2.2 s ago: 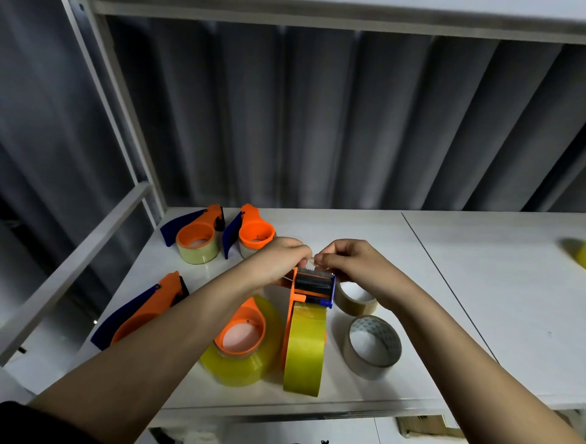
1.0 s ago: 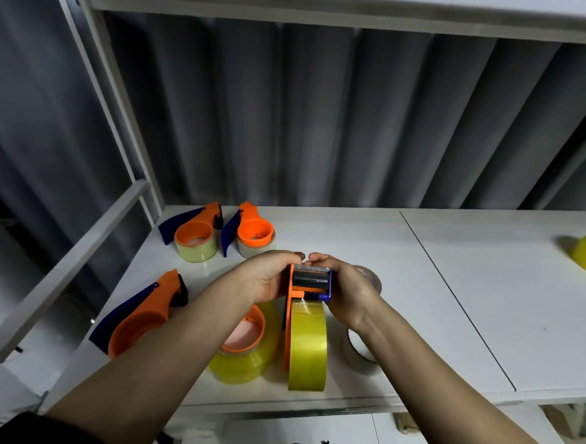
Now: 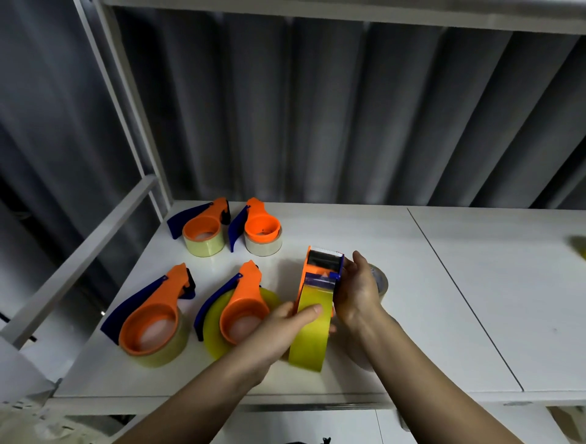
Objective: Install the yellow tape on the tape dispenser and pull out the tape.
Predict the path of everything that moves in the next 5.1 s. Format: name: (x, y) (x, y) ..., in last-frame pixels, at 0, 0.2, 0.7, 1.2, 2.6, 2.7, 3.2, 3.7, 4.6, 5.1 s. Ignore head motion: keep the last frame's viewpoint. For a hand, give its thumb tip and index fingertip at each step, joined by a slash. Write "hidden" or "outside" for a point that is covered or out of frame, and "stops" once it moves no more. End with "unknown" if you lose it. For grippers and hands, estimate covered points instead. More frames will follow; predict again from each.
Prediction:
orange and blue tape dispenser with yellow tape: (315, 309) (315, 300) (315, 279) (319, 279) (313, 241) (315, 243) (311, 244) (310, 249) (306, 259) (300, 263)
left hand: (323, 307)/(333, 311) (320, 290)/(330, 302) (318, 257)/(334, 271) (314, 262)/(325, 271) (330, 245)/(327, 242) (330, 248)/(325, 247) (334, 260)/(318, 247) (330, 270)/(321, 259) (338, 268)/(328, 253) (326, 274)/(322, 272)
right hand: (349, 252)/(327, 257) (353, 240)/(327, 239) (372, 219)/(323, 225) (361, 217)/(323, 223) (336, 243)/(332, 235) (341, 246)/(334, 242) (317, 240)/(327, 235) (321, 242)/(327, 239) (324, 241)/(329, 250) (328, 246)/(329, 261)

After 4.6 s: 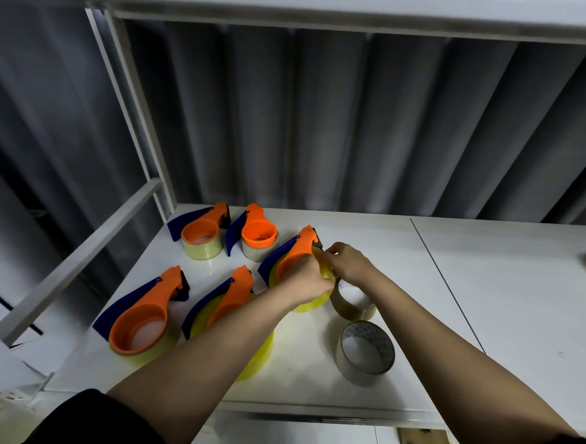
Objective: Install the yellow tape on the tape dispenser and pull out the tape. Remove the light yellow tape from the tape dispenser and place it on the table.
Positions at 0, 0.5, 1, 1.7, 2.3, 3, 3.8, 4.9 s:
orange and blue tape dispenser with yellow tape: (298, 266) (292, 270) (295, 268) (287, 282) stops
orange and blue tape dispenser: (142, 313) (142, 313) (142, 313) (142, 313) (142, 313) (139, 305) (182, 202) (220, 214)
light yellow tape roll: (149, 348) (149, 348) (149, 348) (149, 348) (149, 348) (153, 306) (160, 237) (203, 241)
left hand: (329, 277)/(320, 262) (318, 282)/(315, 281) (317, 285)/(315, 277) (322, 279)/(316, 274) (216, 256)/(212, 259) (170, 326)/(164, 267) (164, 219)/(181, 215) (211, 216)/(222, 212)
right hand: (317, 249)/(323, 258) (322, 254)/(323, 270) (330, 262)/(321, 270) (331, 258)/(326, 267) (260, 254)/(253, 254) (174, 285)/(172, 289) (173, 250)/(204, 202) (219, 237)/(245, 205)

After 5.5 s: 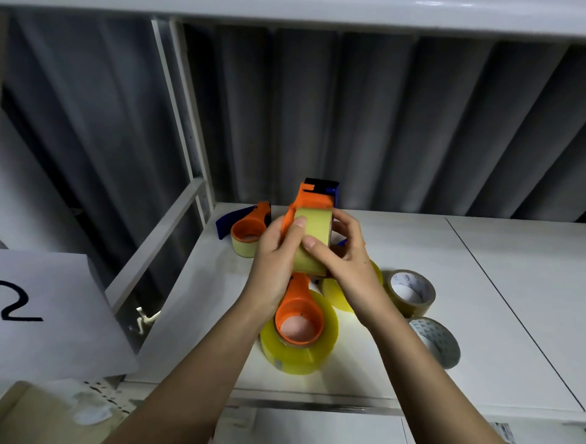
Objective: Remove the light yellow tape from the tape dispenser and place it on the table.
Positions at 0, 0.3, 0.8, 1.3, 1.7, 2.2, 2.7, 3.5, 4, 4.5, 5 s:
orange and blue tape dispenser: (308, 212) (308, 211) (307, 212) (271, 218) (289, 221) (327, 223) (349, 225) (348, 222) (293, 233) (221, 285) (226, 308)
light yellow tape roll: (312, 241) (316, 240) (316, 240) (360, 233) (355, 234) (389, 232) (395, 238) (391, 250) (398, 252) stops
left hand: (301, 214)/(309, 212) (294, 208)/(312, 217) (292, 211)/(309, 227) (254, 202)/(270, 209) (273, 211)/(293, 224) (320, 217)/(332, 215) (338, 217)/(350, 217) (340, 213)/(351, 210) (288, 206)/(287, 199) (210, 249)/(212, 245) (216, 288)/(224, 283)
right hand: (301, 237)/(324, 207) (308, 239)/(326, 205) (311, 249)/(329, 205) (348, 237)/(366, 203) (351, 222)/(366, 206) (376, 224)/(408, 209) (377, 234)/(405, 220) (381, 238)/(402, 230) (301, 200)/(300, 195) (221, 251)/(221, 245) (226, 284)/(227, 272)

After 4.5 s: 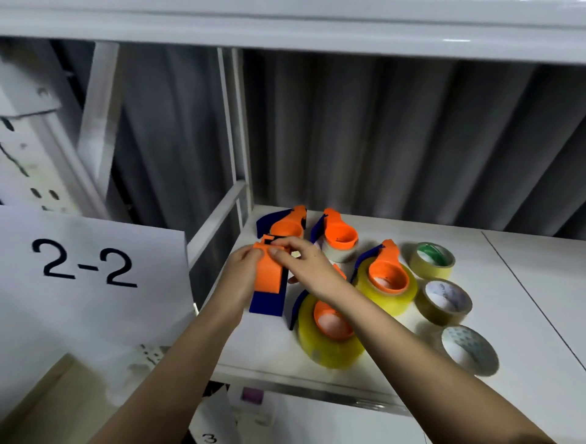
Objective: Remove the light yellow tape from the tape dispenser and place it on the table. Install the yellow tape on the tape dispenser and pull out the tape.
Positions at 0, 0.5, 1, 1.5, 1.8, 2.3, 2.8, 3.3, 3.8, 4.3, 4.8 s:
orange and blue tape dispenser: (268, 276) (269, 299) (273, 297) stops
left hand: (262, 242)/(263, 239) (261, 279)/(268, 275) (265, 287)/(260, 284) (304, 245)/(298, 232) (359, 251)/(348, 237) (457, 264)/(443, 248) (531, 261)/(516, 247) outside outside outside outside
right hand: (270, 244)/(268, 240) (270, 276)/(270, 266) (275, 281)/(271, 272) (317, 255)/(319, 247) (388, 253)/(388, 247) (496, 271)/(491, 262) (569, 276)/(566, 269) outside outside outside outside

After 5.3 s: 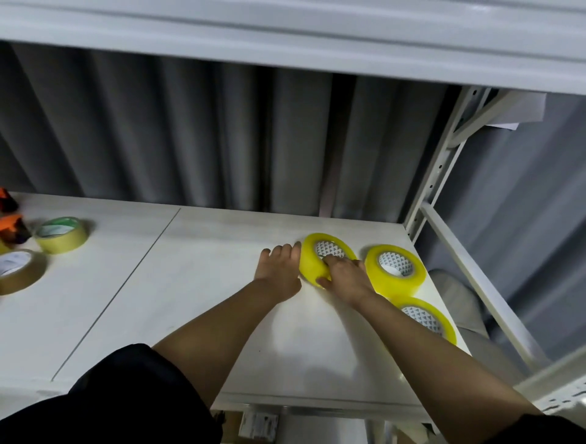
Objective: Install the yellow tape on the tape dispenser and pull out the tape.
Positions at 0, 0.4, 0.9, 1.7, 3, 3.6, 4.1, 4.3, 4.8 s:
yellow tape roll: (327, 259) (313, 247) (251, 253) (154, 242) outside outside outside outside outside
left hand: (297, 274)/(296, 239) (281, 268)/(276, 238) (223, 255)/(221, 231) (121, 247)/(124, 230) outside outside outside outside outside
right hand: (318, 274)/(323, 256) (311, 250)/(317, 239) (252, 227)/(253, 239) (144, 216)/(154, 233) outside outside outside outside outside

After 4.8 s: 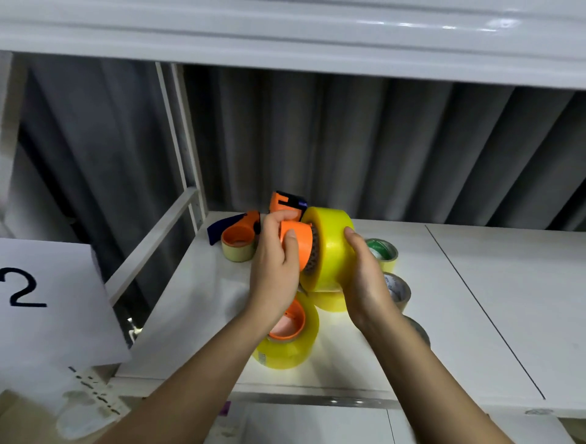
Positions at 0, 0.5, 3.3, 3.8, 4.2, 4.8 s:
orange and blue tape dispenser: (291, 234) (305, 224) (333, 211) (336, 202) (334, 209) (335, 202)
left hand: (292, 227)/(296, 211) (305, 222)/(308, 202) unknown
right hand: (344, 229)/(335, 239) (351, 226)/(333, 234) (325, 264)/(343, 223) (323, 257)/(347, 213) (334, 242)/(334, 218) (320, 262)/(347, 206)

